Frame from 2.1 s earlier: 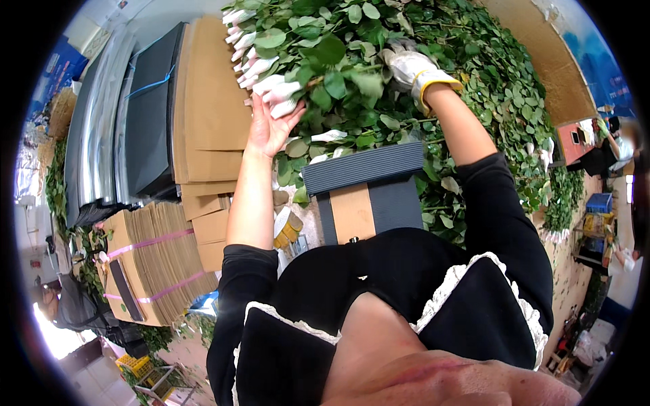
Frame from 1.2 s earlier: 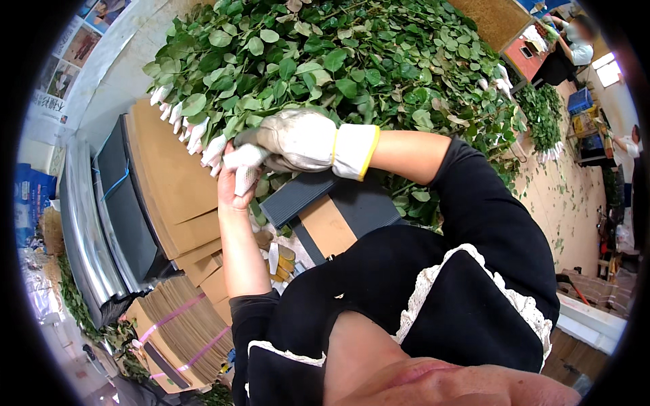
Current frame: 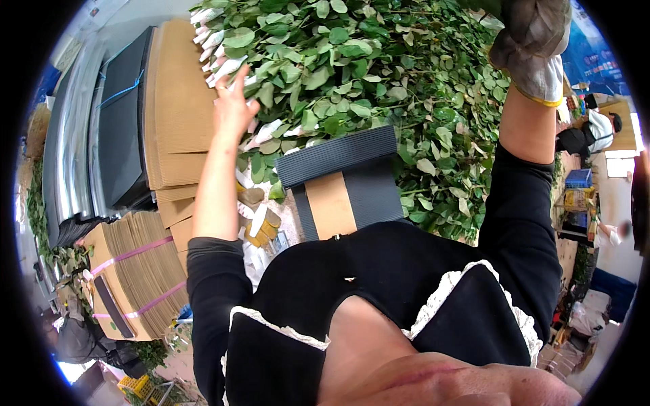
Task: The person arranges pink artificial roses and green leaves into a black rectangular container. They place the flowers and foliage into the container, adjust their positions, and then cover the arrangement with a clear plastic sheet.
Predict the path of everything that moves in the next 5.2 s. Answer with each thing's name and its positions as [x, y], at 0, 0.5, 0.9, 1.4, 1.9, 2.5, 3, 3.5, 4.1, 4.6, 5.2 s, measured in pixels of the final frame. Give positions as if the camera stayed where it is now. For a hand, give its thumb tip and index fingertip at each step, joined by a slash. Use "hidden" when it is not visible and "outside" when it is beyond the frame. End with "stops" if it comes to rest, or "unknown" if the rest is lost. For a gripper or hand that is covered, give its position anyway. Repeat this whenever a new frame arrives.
bunch of pink roses: [493, 6] [316, 46] [375, 30] [473, 16] [489, 18] [403, 21] [320, 42] outside [489, 33] [513, 17] [306, 125]
left hand: [251, 101]/[243, 67] [276, 31]/outside [272, 102]/[265, 91] [277, 119]/[266, 106] [271, 74]/[259, 56] [270, 91]/[265, 79] [290, 15]/outside [265, 104]/[259, 85] [317, 116]/[303, 83] [248, 60]/[244, 47] [249, 150]/[239, 123]

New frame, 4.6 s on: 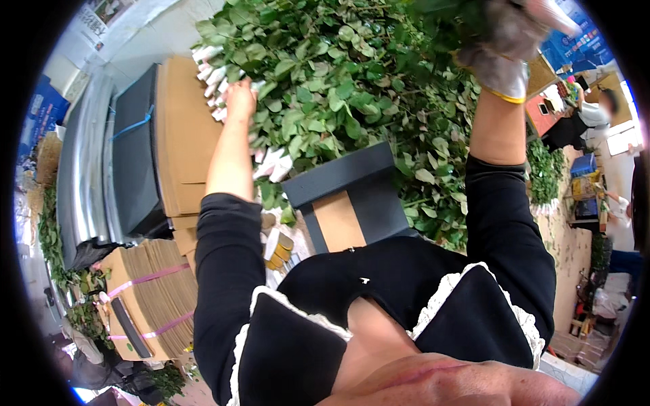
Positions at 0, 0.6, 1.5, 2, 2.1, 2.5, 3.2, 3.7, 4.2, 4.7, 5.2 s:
bunch of pink roses: [477, 20] [310, 146] [321, 193] [325, 188] [332, 166] [310, 186] [336, 147] [334, 128] [315, 152] [308, 166] [284, 201]
white mesh bud sleeve: hidden hidden [287, 228] [295, 217] [286, 252] hidden hidden hidden hidden hidden hidden
white mesh bud sleeve: hidden hidden [328, 219] [327, 220] [322, 219] [311, 215] [341, 176] [325, 165] [312, 183] [260, 284] hidden
left hand: [253, 92]/[249, 80] [262, 172]/[252, 148] [271, 239]/[284, 247] [285, 219]/[288, 219] [262, 265]/[265, 259] [280, 231]/[269, 223] [300, 197]/[310, 186] [309, 204]/[295, 186] [261, 257]/[261, 253] [267, 282]/[252, 262] [295, 269]/[285, 236]
right hand: outside [310, 163]/[283, 126] [330, 187]/[311, 163] [330, 190]/[312, 168] [332, 178]/[314, 155] [318, 185]/[296, 163] [327, 148]/[315, 116] [321, 150]/[309, 107] [306, 153]/[293, 128] [300, 174]/[286, 144] [296, 191]/[277, 168]

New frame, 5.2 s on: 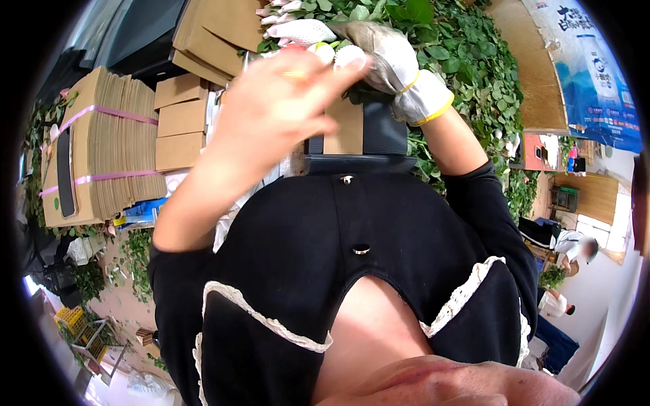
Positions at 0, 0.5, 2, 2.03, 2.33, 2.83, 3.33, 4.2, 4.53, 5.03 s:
bunch of pink roses: [333, 49] [342, 49] [429, 105] [409, 103] [379, 113] [367, 115] [357, 126] stops
left hand: [311, 117]/[335, 63] [325, 95]/[345, 66] [332, 138]/[344, 127] [333, 140]/[343, 126] [320, 138]/[336, 130] [333, 145]/[348, 124] [330, 157]/[344, 138] [333, 156]/[342, 130] stops
right hand: [337, 56]/[330, 29] [340, 56]/[334, 29] [445, 114]/[459, 74] [429, 125]/[441, 77] [388, 139]/[390, 135] [367, 138]/[364, 131] [356, 129]/[356, 118] [357, 131]/[353, 122] [383, 134]/[388, 134] [356, 114]/[365, 104]

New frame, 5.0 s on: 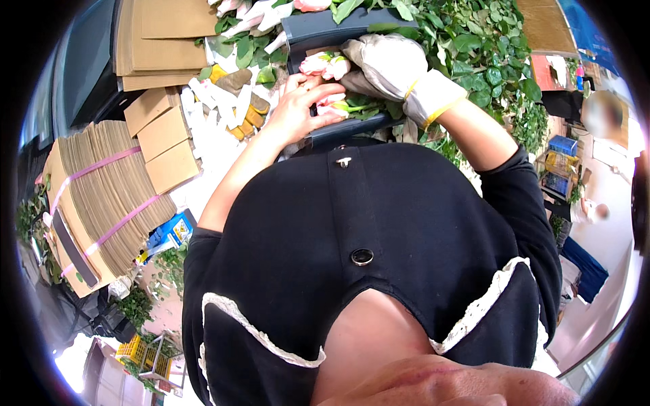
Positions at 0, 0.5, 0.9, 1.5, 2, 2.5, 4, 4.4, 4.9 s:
bunch of pink roses: [355, 86] [363, 89] [364, 97] [341, 103] [349, 84] [346, 80] [362, 84] [367, 93] [358, 90]
single pink rose: [327, 4] [327, 4] [327, 4] [327, 4] [327, 4] outside outside [361, 55] [340, 47]
left hand: [337, 119]/[341, 88] [338, 120]/[341, 90] [333, 114]/[339, 91] [322, 97]/[320, 77] [313, 102]/[315, 78] [315, 95]/[315, 74] [328, 87]/[325, 58] [329, 86]/[324, 62] [331, 91]/[330, 67]
right hand: [348, 69]/[356, 54] [369, 66]/[373, 60] [361, 76]/[365, 68] [341, 72]/[341, 67] [449, 99]/[447, 93] [451, 65]/[454, 50] outside [413, 52]/[407, 26] [353, 54]/[357, 44]

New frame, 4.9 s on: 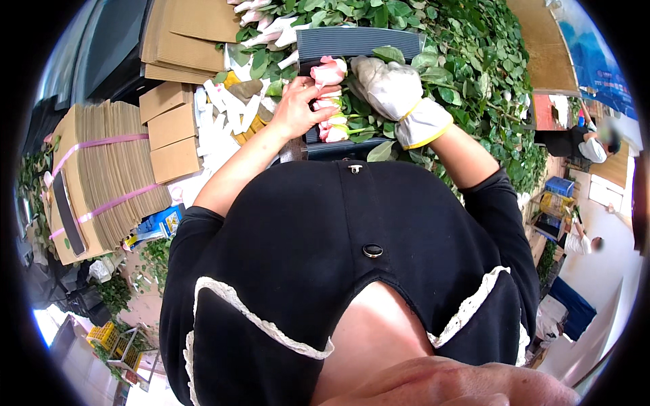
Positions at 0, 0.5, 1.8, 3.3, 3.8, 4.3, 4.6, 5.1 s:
bunch of pink roses: [357, 114] [355, 116] [333, 125] [379, 109] [395, 112] [392, 85] [344, 88] [384, 100]
single pink rose: [347, 71] [341, 72] [332, 83] [356, 77] [347, 72] [339, 68] [335, 65] hidden
brown cardboard strip: hidden hidden hidden [179, 161] [179, 161] [184, 126] [365, 113] [341, 104]
left hand: [333, 111]/[335, 89] [334, 109]/[337, 86] [308, 111]/[305, 90] [334, 129]/[338, 100] [345, 122]/[341, 103] [344, 118]/[345, 96] [332, 119]/[332, 92] [267, 105]/[270, 102]
right hand: [358, 79]/[362, 70] [357, 81]/[357, 72] [344, 99]/[344, 100] [353, 126]/[358, 121] [244, 123]/[235, 116] [204, 103]/[184, 105] [383, 108]/[375, 102] [352, 95]/[368, 107]

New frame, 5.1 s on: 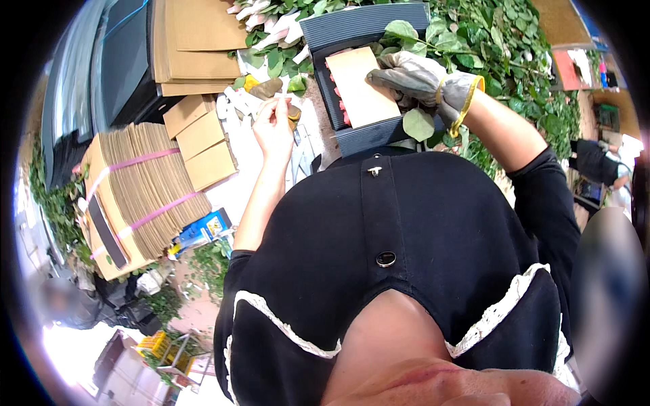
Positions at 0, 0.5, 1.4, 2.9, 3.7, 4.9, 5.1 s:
black corrugated wrapper with clear film: [368, 81] [368, 81] [391, 86] [377, 84] [367, 81] [360, 85] [359, 83]
brown cardboard strip: [363, 87] [359, 70] [363, 101] hidden hidden hidden hidden
silver stapler: [302, 164] [302, 164] [302, 164] [302, 164] [263, 190] [326, 152] [323, 147]
left hand: [289, 100]/[292, 96] [364, 122]/[373, 87] [340, 111]/[357, 76] [298, 103]/[288, 93] [249, 180]/[272, 156] [311, 163]/[309, 133] [309, 159]/[312, 131]
right hand: [370, 76]/[390, 85] [379, 102]/[385, 96] [386, 157]/[369, 138] [344, 84]/[340, 56] [341, 70]/[341, 50] [362, 57]/[345, 53] [363, 54]/[347, 51]

